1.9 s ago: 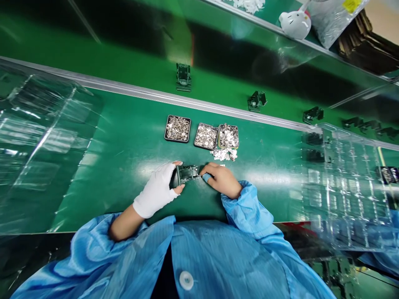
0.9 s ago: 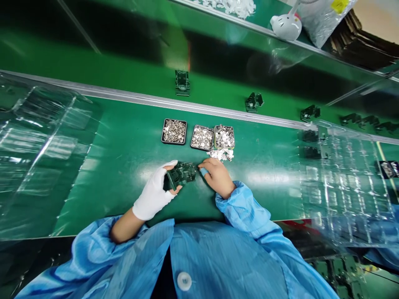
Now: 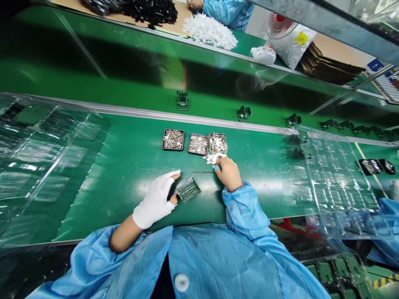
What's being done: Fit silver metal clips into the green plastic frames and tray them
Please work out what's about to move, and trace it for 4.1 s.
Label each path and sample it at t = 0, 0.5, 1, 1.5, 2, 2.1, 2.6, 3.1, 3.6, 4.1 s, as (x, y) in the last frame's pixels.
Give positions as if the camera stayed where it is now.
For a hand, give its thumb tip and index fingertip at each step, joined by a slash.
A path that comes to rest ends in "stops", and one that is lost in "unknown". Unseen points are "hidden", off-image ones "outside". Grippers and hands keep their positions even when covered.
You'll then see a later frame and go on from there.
green plastic frame: (188, 189) (189, 191) (189, 191) (188, 189) (188, 190) (188, 190) (188, 188) (188, 190) (180, 173) (122, 85)
left hand: (177, 194)/(181, 176) (193, 203)/(192, 177) (185, 181)/(183, 186) (185, 183)/(190, 179) (186, 183)/(190, 179) (186, 182)/(190, 179) (189, 180)/(187, 172) (162, 175)/(162, 167) (179, 181)/(175, 167) (132, 89)/(123, 86)
right hand: (219, 167)/(216, 165) (218, 167)/(213, 168) (191, 182)/(187, 182) (192, 183)/(189, 184) (191, 184)/(188, 185) (191, 184)/(188, 185) (193, 183)/(190, 180) (188, 207)/(183, 177) (190, 180)/(190, 166) (191, 188)/(184, 174)

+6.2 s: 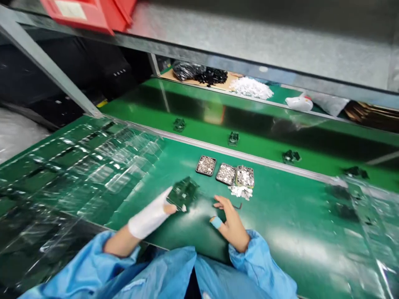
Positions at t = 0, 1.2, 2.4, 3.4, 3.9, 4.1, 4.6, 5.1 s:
green plastic frame: hidden (212, 209) (212, 209) (208, 209) (208, 215) (209, 215) (209, 216) (210, 211)
right hand: (212, 219)/(213, 199) (212, 218)/(213, 197) (214, 220)/(218, 217) (221, 207)/(222, 208) (216, 214)/(214, 215) stops

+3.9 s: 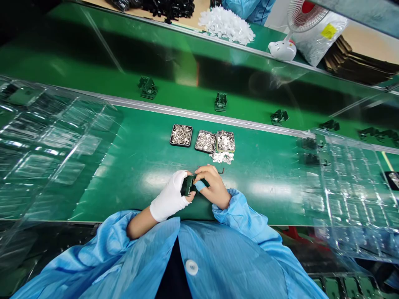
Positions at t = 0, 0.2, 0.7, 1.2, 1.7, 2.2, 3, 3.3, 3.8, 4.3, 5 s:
left hand: (193, 190)/(191, 176) (193, 190)/(191, 176) (194, 191)/(193, 177) (192, 180)/(196, 174) (196, 183)/(195, 173) (178, 169)/(178, 160) (180, 169)/(182, 167) (179, 166)/(182, 165) (191, 176)/(186, 182) (192, 184)/(190, 170) (192, 186)/(189, 172)
right hand: (197, 182)/(195, 183) (197, 182)/(195, 183) (198, 180)/(195, 183) (197, 180)/(197, 181) (200, 177)/(198, 176) (213, 152)/(209, 152) (212, 142)/(209, 142) (206, 151)/(207, 152) (190, 179)/(194, 179) (201, 173)/(200, 176) (198, 175)/(194, 176)

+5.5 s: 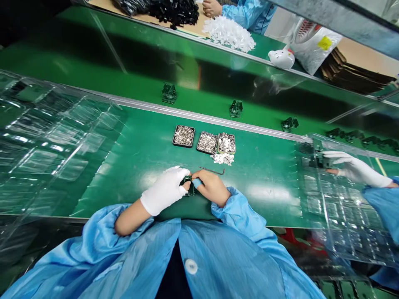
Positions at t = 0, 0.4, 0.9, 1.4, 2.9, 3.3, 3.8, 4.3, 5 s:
green plastic frame: (188, 184) (189, 187) (188, 175) (187, 176) (188, 176) (188, 176) (189, 173) (185, 181) (187, 181)
left hand: (188, 181)/(189, 181) (186, 180)/(186, 184) (190, 182)/(186, 163) (184, 183)/(183, 167) (185, 184)/(183, 168) (185, 183)/(183, 168) (188, 187)/(183, 165) (181, 186)/(183, 167) (182, 186)/(180, 168)
right hand: (196, 181)/(190, 181) (196, 185)/(190, 183) (204, 175)/(199, 173) (206, 175)/(199, 173) (202, 180)/(198, 181) (202, 182)/(198, 181) (198, 175)/(198, 175) (227, 160)/(221, 158) (229, 160)/(224, 159)

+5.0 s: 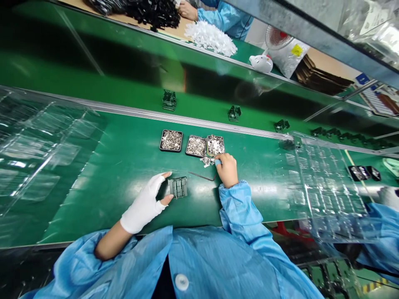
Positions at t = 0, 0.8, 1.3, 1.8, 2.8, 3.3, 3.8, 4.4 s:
green plastic frame: (178, 187) (179, 188) (177, 188) (177, 189) (179, 188) (179, 188) (181, 177) (114, 81)
left hand: (173, 192)/(170, 174) (175, 183)/(175, 185) (173, 180)/(177, 177) (174, 181)/(179, 178) (177, 179)/(177, 174) (162, 175)/(159, 163) (182, 187)/(180, 172) (125, 84)/(113, 80)
right hand: (220, 162)/(215, 161) (184, 185)/(176, 185) (183, 181)/(180, 181) (182, 182)/(179, 182) (184, 180)/(182, 176) (191, 179)/(187, 169) (186, 177)/(186, 164) (188, 186)/(180, 175)

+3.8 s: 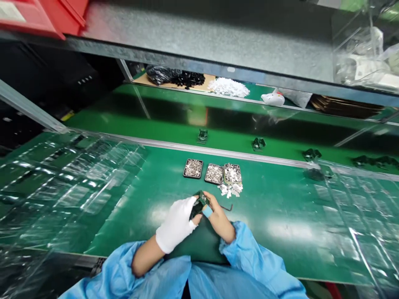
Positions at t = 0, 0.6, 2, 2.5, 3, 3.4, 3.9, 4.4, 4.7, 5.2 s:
green plastic frame: (198, 204) (157, 126) (162, 130) stops
green plastic frame: hidden hidden hidden hidden (172, 219) (195, 210) (193, 212) (194, 212) (194, 212) (198, 207)
left hand: (199, 215)/(198, 199) (164, 128)/(157, 126) outside outside (163, 216)/(180, 211) (180, 175)/(180, 178) (189, 171)/(188, 173) (188, 169)/(189, 172) (189, 163)/(188, 168) (194, 201)/(192, 208)
right hand: (203, 205)/(204, 192) (204, 215)/(198, 203) (210, 205)/(208, 199) (211, 206)/(207, 199) (186, 234)/(187, 203) (196, 220)/(192, 200) (192, 227)/(192, 202) (195, 224)/(191, 202) (196, 223)/(191, 202) (203, 215)/(200, 209)

